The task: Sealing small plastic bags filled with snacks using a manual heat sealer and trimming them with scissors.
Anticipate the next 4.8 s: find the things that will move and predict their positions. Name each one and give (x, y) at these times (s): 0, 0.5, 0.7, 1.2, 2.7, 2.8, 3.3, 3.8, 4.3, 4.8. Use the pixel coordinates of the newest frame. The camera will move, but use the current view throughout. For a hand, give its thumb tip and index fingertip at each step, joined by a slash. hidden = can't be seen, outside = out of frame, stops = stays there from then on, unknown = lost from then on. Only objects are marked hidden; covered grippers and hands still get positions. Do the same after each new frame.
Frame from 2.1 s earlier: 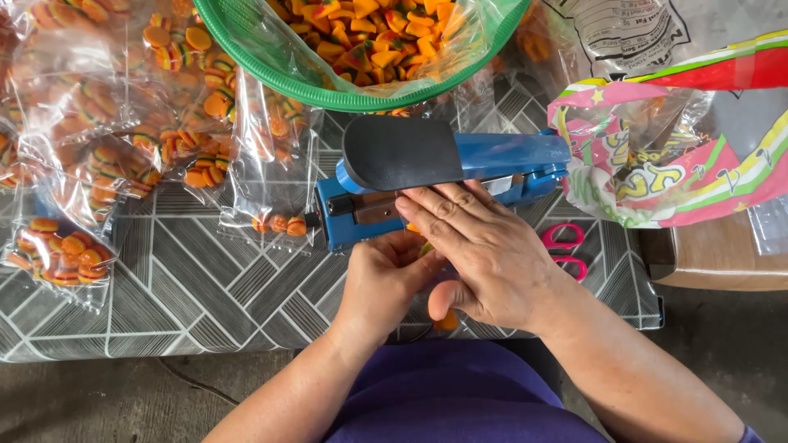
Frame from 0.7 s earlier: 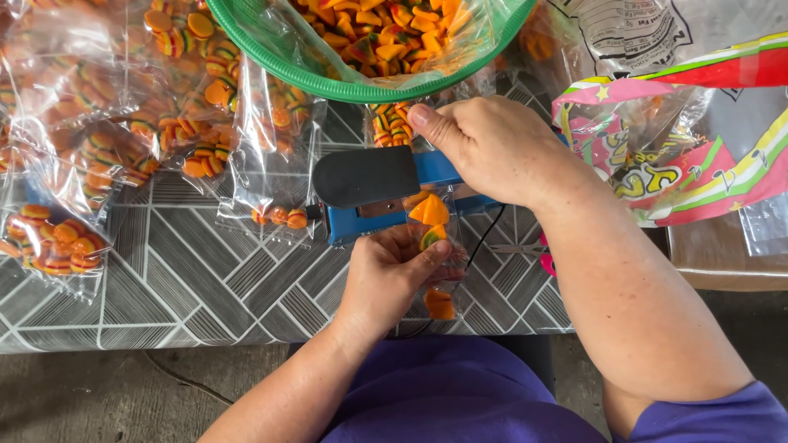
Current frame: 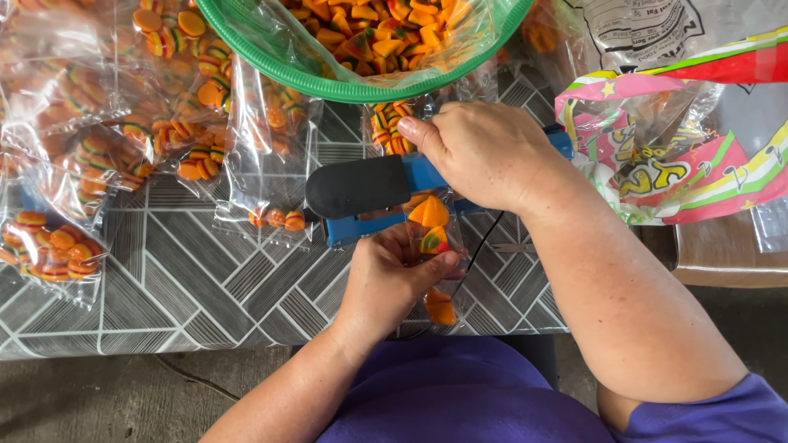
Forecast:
blue heat sealer with black-tipped lever: (425, 185) (422, 184) (420, 184) (420, 185) (443, 169) stops
pink-handled scissors: (523, 247) (523, 247) (523, 247) (523, 247) (523, 247) (546, 255) (556, 272) (538, 274) (515, 266) (513, 265)
left hand: (456, 255)/(447, 243) (453, 256)/(448, 247) (453, 259)/(450, 244) (450, 243)/(454, 250) (452, 271)/(430, 234) (448, 279)/(425, 238) (448, 295)/(445, 252) (445, 284)/(447, 252) stops
right hand: (407, 123)/(452, 161) (406, 123)/(452, 159) (405, 123)/(455, 159) (407, 124)/(454, 157) (559, 229)/(554, 221) (561, 253)/(553, 231) (565, 286)/(552, 260) (546, 305)/(516, 271) (526, 287)/(492, 264) (520, 271)/(494, 265)

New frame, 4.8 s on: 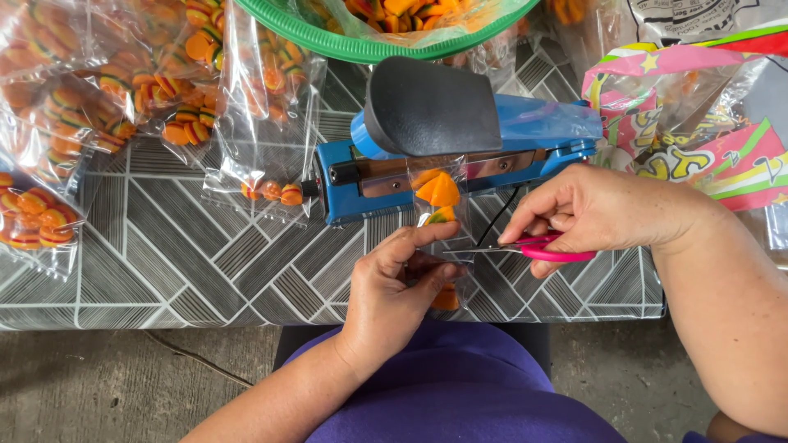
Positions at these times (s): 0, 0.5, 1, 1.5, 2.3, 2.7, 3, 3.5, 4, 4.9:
blue heat sealer with black-tipped lever: (458, 143) (458, 143) (458, 143) (458, 143) (458, 143) (458, 143) (458, 143) (458, 143) (458, 143) (442, 153)
pink-handled scissors: (524, 249) (506, 247) (494, 250) (487, 252) (527, 272) (555, 239) (555, 241) (557, 248) stops
small clear bag of orange triangular gummies: (438, 210) (438, 209) (438, 209) (437, 208) (453, 192) (456, 192) (447, 191) (435, 194) (427, 191) (441, 193)
tiny clear packet with orange gummy: hidden hidden hidden hidden (438, 301) (427, 308) (424, 313) (421, 317) (417, 321) (415, 318)
left hand: (452, 268)/(456, 231) (451, 266)/(454, 229) (453, 265)/(453, 228) (453, 265)/(451, 230) (450, 280)/(457, 223) (449, 288)/(459, 211) (448, 289)/(448, 208) (438, 290)/(446, 207) stops
right hand: (529, 255)/(501, 249) (515, 277)/(482, 253) (496, 274)/(469, 255) (490, 283)/(462, 255) (528, 326)/(495, 261) (562, 231)/(548, 211) (485, 205)/(464, 184) (454, 191)/(427, 162) (424, 235)/(416, 158) (425, 80)/(491, 136)

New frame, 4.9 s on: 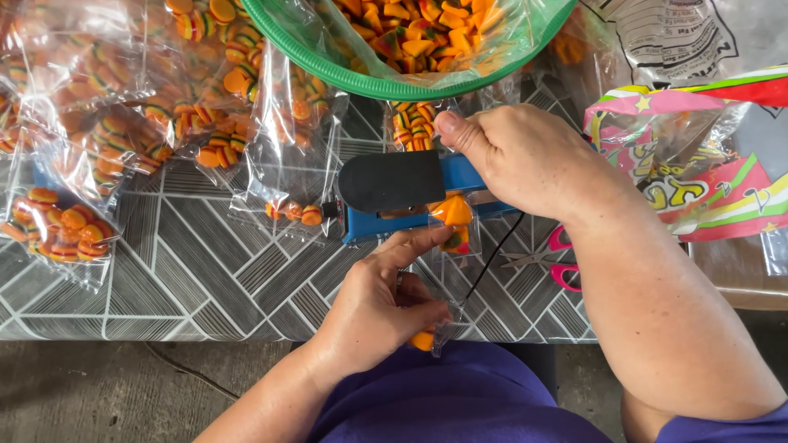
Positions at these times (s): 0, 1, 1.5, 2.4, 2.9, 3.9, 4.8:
left hand: (448, 309)/(454, 231) (440, 318)/(444, 250) (450, 314)/(452, 236) stops
right hand: (440, 118)/(499, 168) (434, 119)/(466, 167) (604, 204)/(591, 205) (467, 231)/(427, 186) (486, 212)/(460, 172) (472, 194)/(465, 187) (467, 200)/(458, 186)

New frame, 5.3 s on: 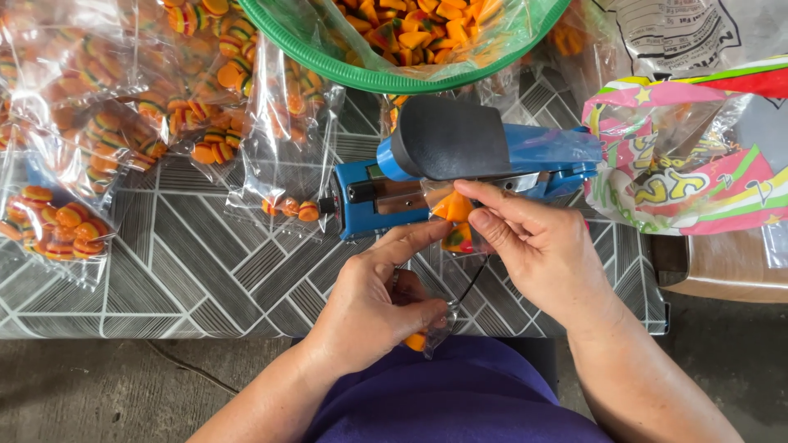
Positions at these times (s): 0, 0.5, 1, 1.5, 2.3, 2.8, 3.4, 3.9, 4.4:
small clear bag of orange triangular gummies: (454, 217) (462, 217) (461, 218) (452, 211) (556, 311) outside stops
tiny clear packet with orange gummy: (424, 337) (411, 325) (414, 323) (416, 321) (557, 345) hidden hidden hidden outside
left hand: (446, 307)/(450, 230) (438, 290)/(443, 179) (434, 278)/(470, 196) (427, 302)/(442, 201) (567, 307)/(567, 270) (453, 298)/(468, 272) (211, 174)/(205, 180) (324, 228)/(316, 229) (402, 278)/(397, 265)
right hand: (475, 217)/(461, 186) (473, 218)/(463, 186) (487, 211)/(470, 183) (491, 221)/(488, 203) (591, 322)/(570, 318) outside (727, 245)/(706, 224) (704, 171)/(706, 145) (676, 135)/(686, 133)

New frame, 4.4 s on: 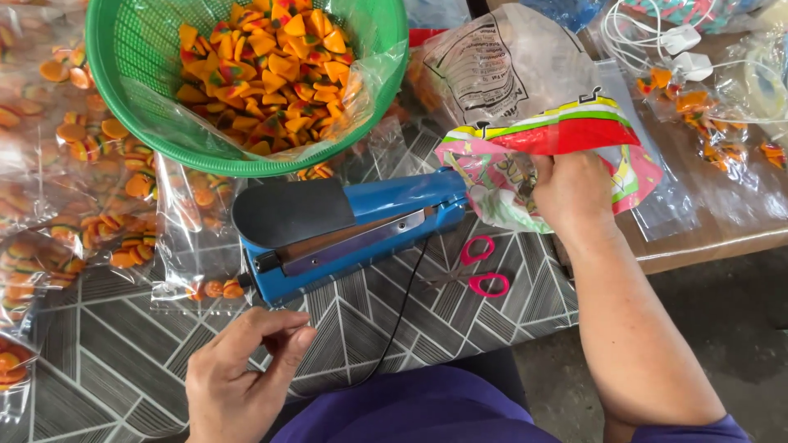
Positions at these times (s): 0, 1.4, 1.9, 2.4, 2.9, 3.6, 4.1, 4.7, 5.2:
small clear bag with pink and orange gummies: hidden (579, 184) (433, 322) (381, 346) (372, 345) (341, 281) (348, 275) stops
left hand: (311, 333)/(304, 323) (395, 364)/(392, 339) (430, 370)/(446, 339) (379, 375)/(388, 344) (380, 359)/(389, 339) (359, 299)/(364, 284) (357, 287)/(367, 282) stops
right hand: (540, 155)/(549, 152) (684, 180)/(661, 171) (510, 235)/(516, 241) (462, 282)/(471, 269) (381, 312)/(341, 300) (338, 292)/(331, 236) (380, 157)/(372, 177) (332, 183)/(395, 214) (328, 187)/(392, 213)

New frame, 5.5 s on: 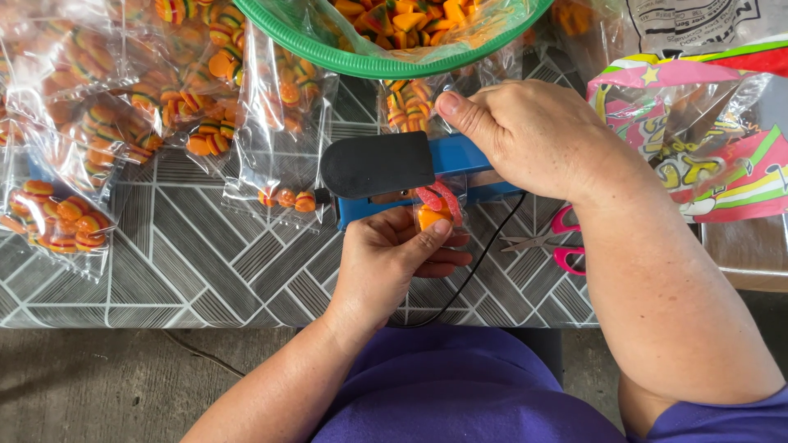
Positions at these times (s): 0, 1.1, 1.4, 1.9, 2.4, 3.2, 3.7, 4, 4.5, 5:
blue heat sealer with black-tipped lever: (446, 166) (445, 169) (444, 168) (442, 169) (442, 169) (460, 164) (466, 157) stops
left hand: (446, 221)/(456, 222) (458, 236)/(459, 231) (458, 239)/(461, 231) (445, 220)/(461, 227) (450, 223)/(460, 227) (460, 225)/(455, 227) (461, 234)/(457, 230) stops
right hand: (441, 99)/(507, 145) (445, 105)/(452, 93) (447, 106)/(453, 95) (448, 103)/(451, 95) (448, 104)/(453, 104) (487, 79)/(471, 93) (499, 217)/(472, 165) (495, 218)/(462, 163) (451, 222)/(414, 168) (468, 221)/(431, 171)

